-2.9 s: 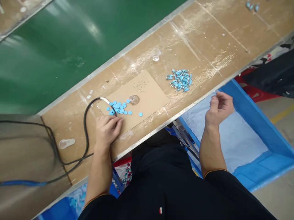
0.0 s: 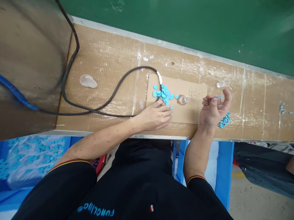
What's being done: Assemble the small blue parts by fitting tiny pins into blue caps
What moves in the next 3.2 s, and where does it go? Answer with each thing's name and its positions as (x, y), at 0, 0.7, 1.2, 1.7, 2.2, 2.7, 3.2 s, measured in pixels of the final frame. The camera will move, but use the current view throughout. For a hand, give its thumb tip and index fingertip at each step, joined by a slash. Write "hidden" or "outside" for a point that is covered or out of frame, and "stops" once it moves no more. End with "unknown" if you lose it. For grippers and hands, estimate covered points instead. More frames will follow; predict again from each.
small blue part with metal pin: (218, 97) (195, 96) (193, 97) stops
left hand: (168, 122)/(168, 119) (166, 113)/(162, 114) (163, 113)/(162, 114) stops
right hand: (213, 99)/(217, 96) (196, 97)/(197, 96) (194, 98)/(194, 97) stops

